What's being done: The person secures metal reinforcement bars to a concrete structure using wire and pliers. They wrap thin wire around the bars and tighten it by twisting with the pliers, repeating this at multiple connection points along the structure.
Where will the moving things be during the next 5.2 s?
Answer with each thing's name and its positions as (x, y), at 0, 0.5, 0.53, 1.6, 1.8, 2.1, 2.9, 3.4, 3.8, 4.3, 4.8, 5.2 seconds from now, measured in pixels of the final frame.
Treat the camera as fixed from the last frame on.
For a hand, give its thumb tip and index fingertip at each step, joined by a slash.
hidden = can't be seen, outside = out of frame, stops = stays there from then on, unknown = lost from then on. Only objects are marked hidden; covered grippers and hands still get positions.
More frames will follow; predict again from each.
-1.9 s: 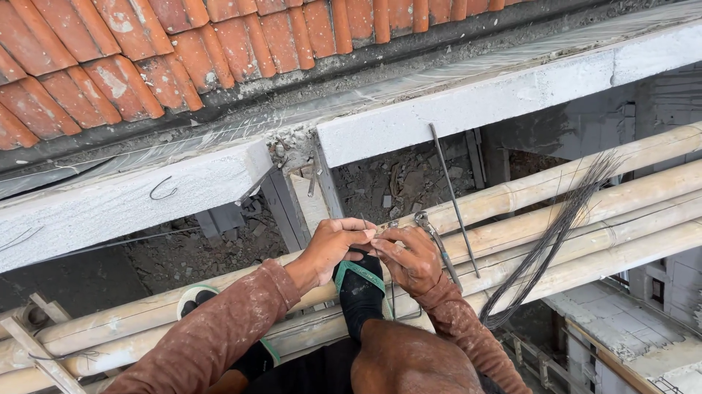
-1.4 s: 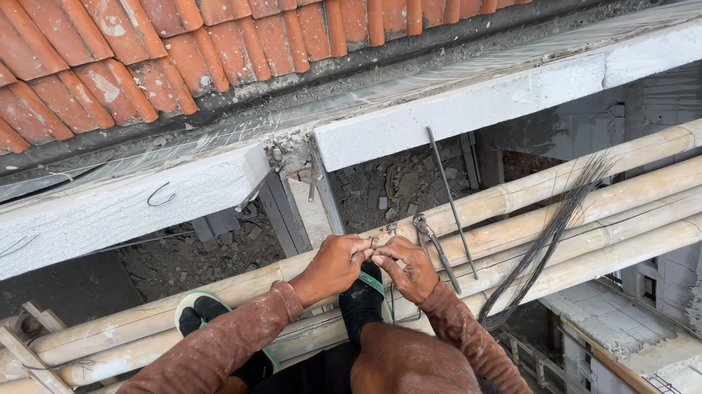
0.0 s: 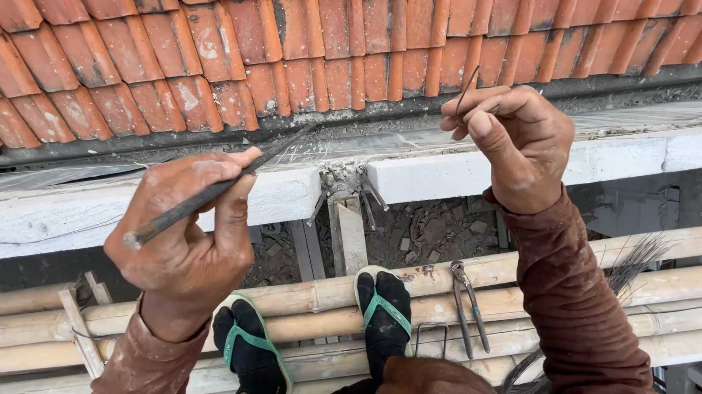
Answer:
short steel rebar rod: (219, 186) (300, 178) (301, 178) (315, 179) (316, 178) (315, 177) (314, 192) stops
bent piece of tie wire: (467, 90) (398, 113) (397, 114) (395, 120) (396, 121) (398, 121) (342, 161) (339, 164) (336, 165) hidden hidden hidden
left hand: (255, 179)/(235, 169) (301, 190)/(296, 184) (302, 190)/(297, 184) (300, 215)/(316, 200) (297, 215)/(317, 199) (296, 214)/(315, 197) (309, 207)/(320, 200) (313, 203)/(323, 190) stops
right hand: (474, 118)/(472, 119) (410, 120)/(409, 123) (408, 121)/(406, 125) (406, 126)/(405, 131) (407, 128)/(407, 132) (409, 128)/(407, 132) (343, 161)/(348, 164) (336, 180)/(344, 181) (338, 176)/(334, 175) stops

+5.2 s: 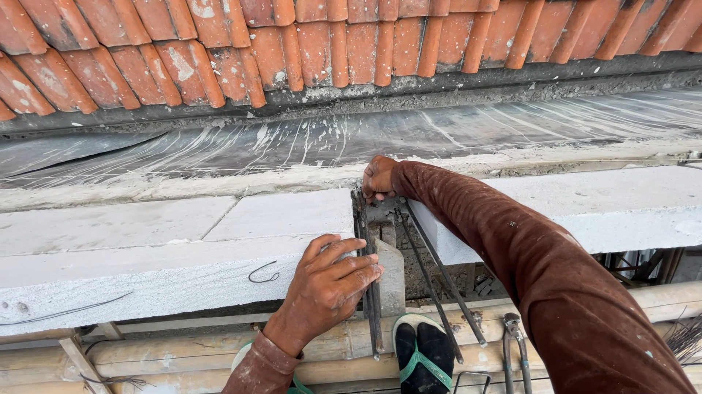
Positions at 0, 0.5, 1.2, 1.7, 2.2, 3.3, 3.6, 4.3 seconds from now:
right hand: (367, 194)/(368, 195) (361, 191)/(364, 189) (367, 196)/(368, 193) (360, 194)/(366, 194) (366, 192)/(343, 185) (381, 174)/(356, 176) (377, 171)/(361, 172) (366, 191)/(366, 186)

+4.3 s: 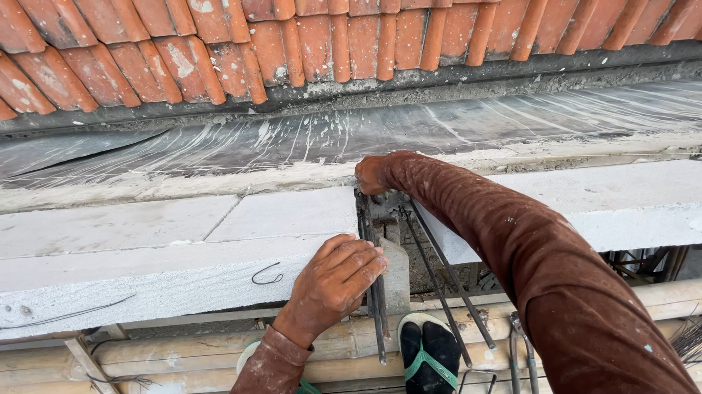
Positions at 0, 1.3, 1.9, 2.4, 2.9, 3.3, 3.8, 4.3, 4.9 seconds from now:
short steel rebar rod: (374, 263) (376, 241) (380, 260) (377, 252) (376, 260) (372, 256) stops
steel pincer pliers: (521, 351) (521, 351) (513, 337) (677, 289) (394, 140) (389, 138) (377, 136) (369, 129) (361, 129)
right hand: (369, 187)/(369, 182) (573, 272)/(589, 269) (500, 354)/(530, 338) (627, 297)/(627, 266) (407, 163)/(398, 155) (405, 165)/(397, 153) (394, 163)/(387, 157) (382, 155)/(376, 149) (379, 156)/(372, 149)

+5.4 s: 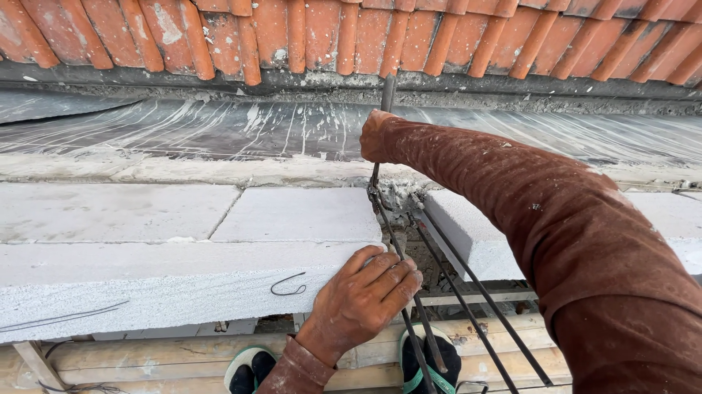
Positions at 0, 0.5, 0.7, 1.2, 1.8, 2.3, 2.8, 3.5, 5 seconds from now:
steel pincer pliers: (382, 134) (387, 141) (392, 146) (403, 145) (405, 148) (407, 157) (403, 155) (394, 152) (415, 157)
right hand: (397, 158)/(390, 149) (396, 155)/(388, 148) (406, 161)/(389, 150) (408, 162)/(398, 152) (421, 160)/(402, 149) (425, 155)/(411, 150) (423, 157)/(413, 149) (415, 147)/(401, 138) (448, 154)/(438, 145)

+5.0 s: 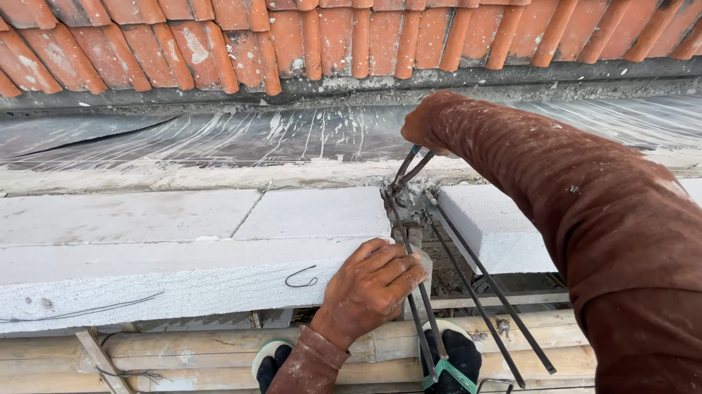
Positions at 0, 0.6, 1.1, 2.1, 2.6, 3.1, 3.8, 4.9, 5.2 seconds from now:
short steel rebar rod: (415, 269) (412, 271) (414, 272) (415, 265) (427, 279) stops
steel pincer pliers: (417, 155) (421, 158) (422, 157) (537, 285) (604, 360) (535, 352) (556, 371) stops
bent piece of tie wire: (298, 279) (298, 279) (298, 279) (298, 279) (298, 279) (308, 284) (444, 225) hidden hidden
left hand: (407, 278)/(422, 272) (408, 278)/(419, 273) (406, 279)/(419, 273) (408, 282)/(424, 274) (326, 281)/(323, 270) (310, 292)/(309, 278) (443, 234)/(439, 224) (403, 192)/(392, 172) (401, 193)/(393, 175)
right hand: (451, 151)/(443, 143) (446, 156)/(421, 151) (438, 157)/(435, 152) (484, 145)/(459, 113) (570, 372)/(592, 361) (509, 364)/(543, 357) (504, 261)/(498, 235) (422, 205)/(427, 206) (414, 209)/(416, 211)

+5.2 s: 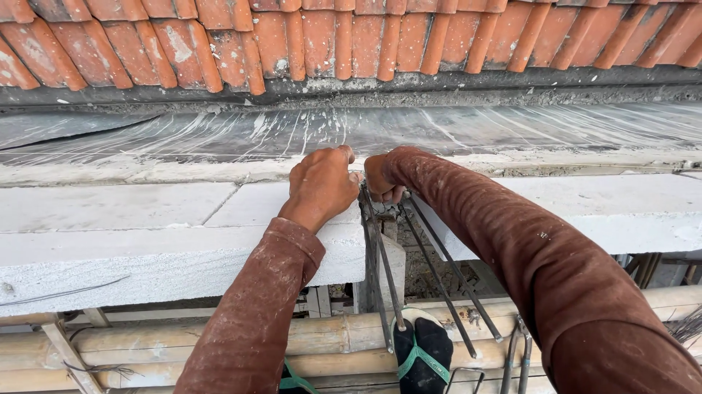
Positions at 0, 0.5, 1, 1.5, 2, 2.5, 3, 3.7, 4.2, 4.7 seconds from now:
left hand: (357, 177)/(351, 160) (341, 188)/(334, 178) (357, 189)/(349, 175) (354, 186)/(351, 172) (352, 188)/(352, 175) (352, 195)/(351, 192) (364, 190)/(373, 171) (360, 285)/(383, 262) (373, 265)/(383, 253) (374, 265)/(384, 253)
right hand: (379, 197)/(382, 199) (378, 200)/(380, 201) (375, 199)/(380, 192) (372, 194)/(371, 187) (371, 191)/(368, 186) (369, 185)/(369, 187) (368, 182)/(364, 179) (373, 187)/(356, 189) (367, 186)/(355, 190) (372, 196)/(353, 187)

